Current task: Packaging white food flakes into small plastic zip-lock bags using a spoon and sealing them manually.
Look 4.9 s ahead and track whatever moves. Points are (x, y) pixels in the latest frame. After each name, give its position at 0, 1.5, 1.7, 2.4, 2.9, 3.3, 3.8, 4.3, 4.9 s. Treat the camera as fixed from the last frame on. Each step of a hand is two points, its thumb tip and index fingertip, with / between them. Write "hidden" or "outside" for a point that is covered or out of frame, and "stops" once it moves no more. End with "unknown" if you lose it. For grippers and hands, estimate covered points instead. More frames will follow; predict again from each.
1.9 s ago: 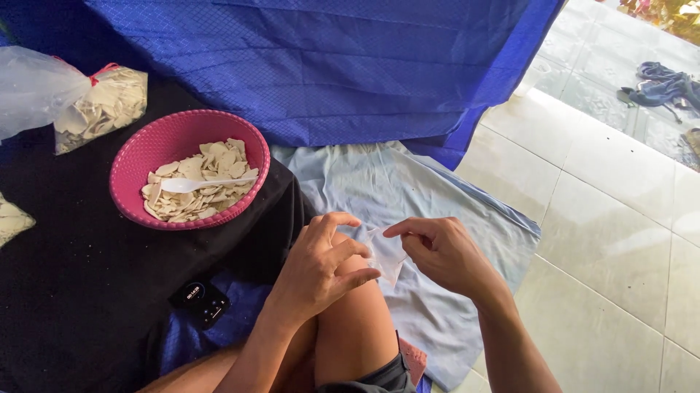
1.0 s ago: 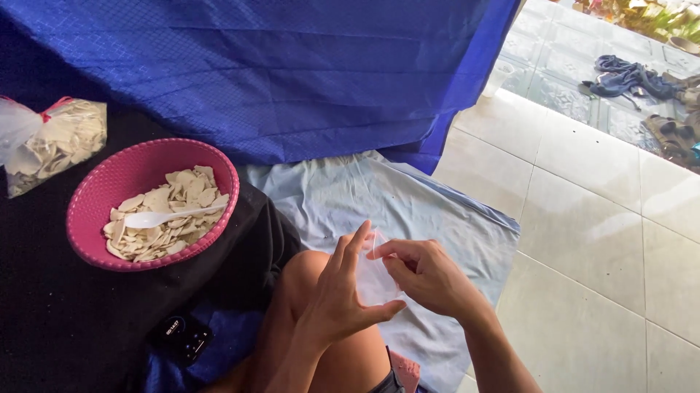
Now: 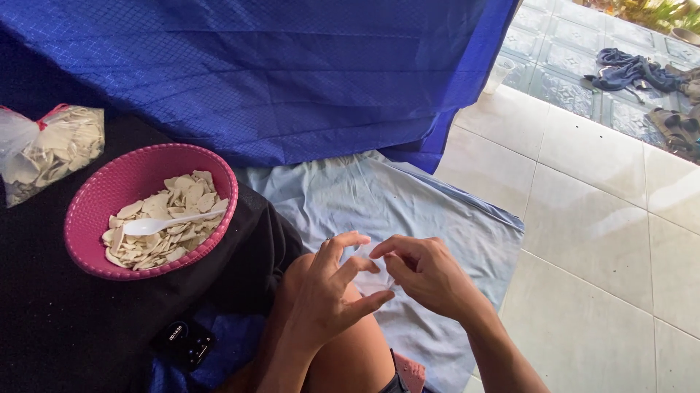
small clear zip-lock bag: (372, 273) (378, 263) (380, 260) (371, 271) (360, 272) (349, 279) (316, 287) (267, 318) (246, 329)
left hand: (391, 296)/(375, 273) (362, 277)/(367, 251) (363, 273)/(367, 259) (402, 303)/(362, 221) (385, 299)/(362, 236) (358, 306)/(338, 240) (267, 286)/(250, 248) (202, 327)/(173, 291) (170, 362)/(114, 333)
right hand: (392, 262)/(377, 264) (397, 258)/(383, 252) (403, 255)/(389, 250) (392, 276)/(373, 271) (368, 279)/(352, 276) (382, 271)/(353, 263) (347, 270)/(337, 270) (302, 334)/(282, 282) (274, 353)/(249, 293)

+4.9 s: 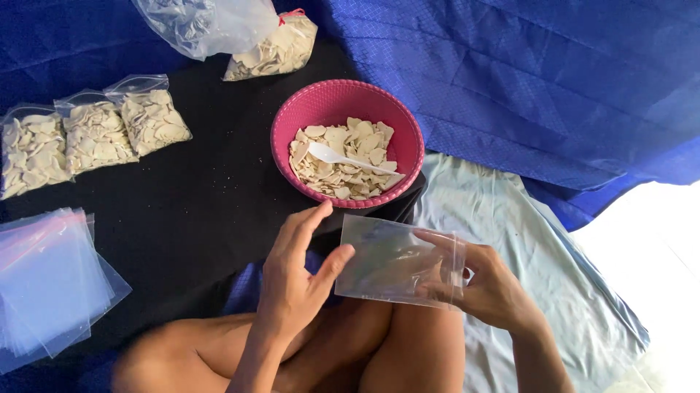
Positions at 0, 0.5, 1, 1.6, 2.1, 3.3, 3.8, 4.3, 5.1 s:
small clear zip-lock bag: (399, 262) (345, 253) (244, 206) (246, 163) (251, 148) (260, 150) stops
white plastic spoon: (348, 162) (348, 162) (342, 161) (366, 131) (375, 134) (372, 99) (378, 136) (366, 126) (357, 140)
left hand: (350, 251)/(328, 205) (361, 286)/(351, 212) (269, 230)/(229, 144) (266, 184)/(234, 106) (274, 160)/(249, 86) (286, 161)/(252, 87) (287, 162)/(254, 85) (289, 164)/(256, 89) (289, 157)/(255, 87)
right hand: (418, 295)/(413, 235) (379, 256)/(353, 246) (358, 168)/(361, 161) (386, 130)/(378, 130) (385, 132)/(383, 135) (382, 100)/(387, 105) (390, 135)/(388, 141) (380, 135)/(376, 132) (372, 146)/(369, 143)

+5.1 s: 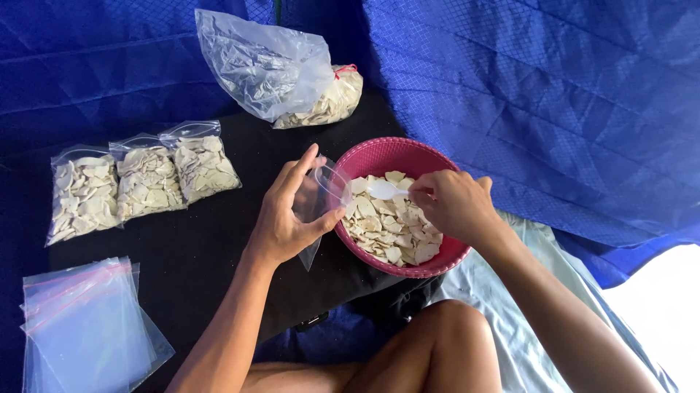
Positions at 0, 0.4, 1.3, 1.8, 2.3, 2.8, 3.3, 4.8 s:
white plastic spoon: (404, 191) (394, 190) (393, 187) (406, 160) (428, 192) (451, 182) (421, 190) (406, 192)
left hand: (345, 214)/(316, 146) (345, 219)/(318, 147) (346, 219)/(317, 146) (344, 211)/(313, 144) (344, 215)/(303, 144) stops
right hand: (420, 199)/(416, 194) (410, 196)/(405, 195) (412, 191)/(405, 190) (430, 168)/(419, 164) (452, 190)/(443, 199) (471, 190)/(461, 194) (439, 193)/(432, 195) (423, 194)/(418, 191)

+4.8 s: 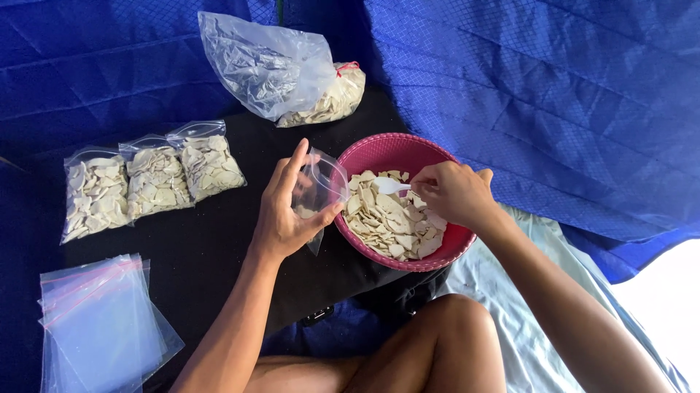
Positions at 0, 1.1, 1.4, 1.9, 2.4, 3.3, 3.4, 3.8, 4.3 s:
small clear zip-lock bag: (318, 194) (319, 195) (314, 203) (317, 212) (306, 216) (294, 210) (293, 210) (296, 216) (293, 199)
white plastic spoon: (407, 187) (388, 157) (333, 165) (371, 171) (386, 184) (389, 213) (391, 210) (386, 193) (330, 177)
left hand: (343, 207)/(305, 140) (345, 209)/(306, 143) (357, 226)/(291, 145) (291, 230)/(293, 210) (273, 221)/(282, 220) (263, 220)/(231, 205) (262, 220)/(230, 205) (268, 220)/(241, 205) (255, 217)/(255, 209)
right hand: (424, 188)/(419, 186) (405, 161)/(394, 153) (338, 189)/(341, 203) (377, 197)/(374, 208) (408, 192)/(403, 204) (402, 214)/(403, 212) (404, 211)/(405, 210) (398, 193)/(397, 191) (351, 184)/(343, 180)

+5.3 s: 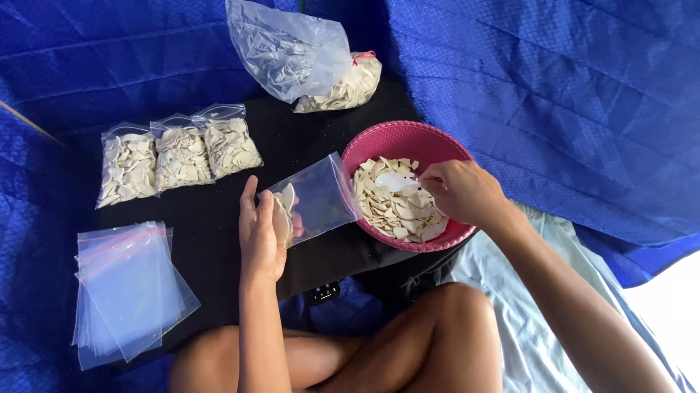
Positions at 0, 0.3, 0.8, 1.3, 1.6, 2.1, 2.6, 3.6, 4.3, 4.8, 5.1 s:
small clear zip-lock bag: (312, 201) (314, 203) (316, 201) (313, 192) (303, 193) (308, 195) (310, 196) (302, 195) (288, 184) (234, 177) (243, 209)
white plastic spoon: (413, 181) (409, 180) (418, 173) (335, 168) (404, 155) (399, 188) (406, 181) (419, 171) (325, 237) (305, 252) (348, 199)
left hand: (264, 192)/(253, 180) (268, 194)/(252, 181) (270, 193)/(254, 181) (269, 189)/(261, 181) (269, 195)/(242, 184) (263, 192)/(248, 182) (267, 192)/(249, 182) (262, 194)/(241, 184) (234, 200)/(228, 194) (177, 214)/(161, 196) (197, 217)/(174, 207)
right hand: (433, 184)/(427, 185) (423, 177)/(416, 177) (438, 173)/(431, 171) (361, 182)/(352, 177) (424, 159)/(419, 156) (418, 187)/(412, 183) (428, 182)/(419, 179) (443, 173)/(439, 170) (344, 240)/(340, 237) (325, 255)/(319, 252) (370, 207)/(364, 198)

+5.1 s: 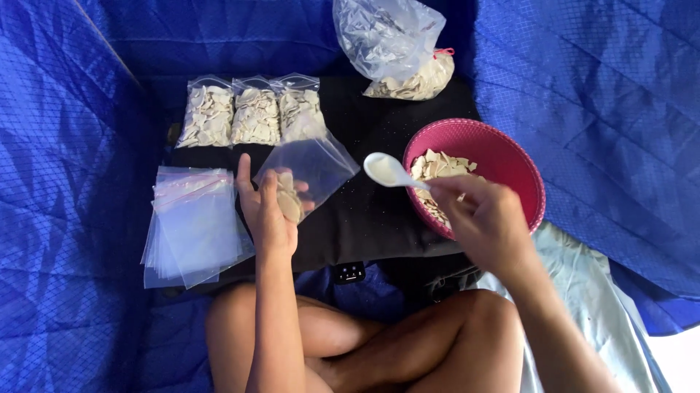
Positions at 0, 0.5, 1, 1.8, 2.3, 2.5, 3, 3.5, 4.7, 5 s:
small clear zip-lock bag: (305, 175) (354, 183) (353, 179) (369, 188) (367, 191) (365, 193) (366, 195) (362, 192) (359, 184) (362, 184)
white plastic spoon: (415, 183) (394, 187) (523, 181) (529, 185) (480, 179) (475, 176) (499, 175) (475, 169) (495, 175) (485, 198)
left hand: (267, 171)/(242, 159) (313, 172)/(298, 159) (314, 171)/(296, 158) (336, 172)/(319, 162) (333, 173)/(317, 164) (331, 175)/(315, 167) (332, 176)/(315, 168) (339, 174)/(314, 164) (338, 175)/(299, 157) (341, 176)/(312, 158)
right hand: (435, 195)/(430, 186) (415, 187)/(409, 184) (546, 190)/(538, 189) (553, 192)/(549, 196) (502, 182)/(494, 181) (496, 177)/(487, 176) (520, 173)/(517, 174) (496, 167)/(487, 170) (521, 176)/(517, 174) (505, 199)/(500, 199)

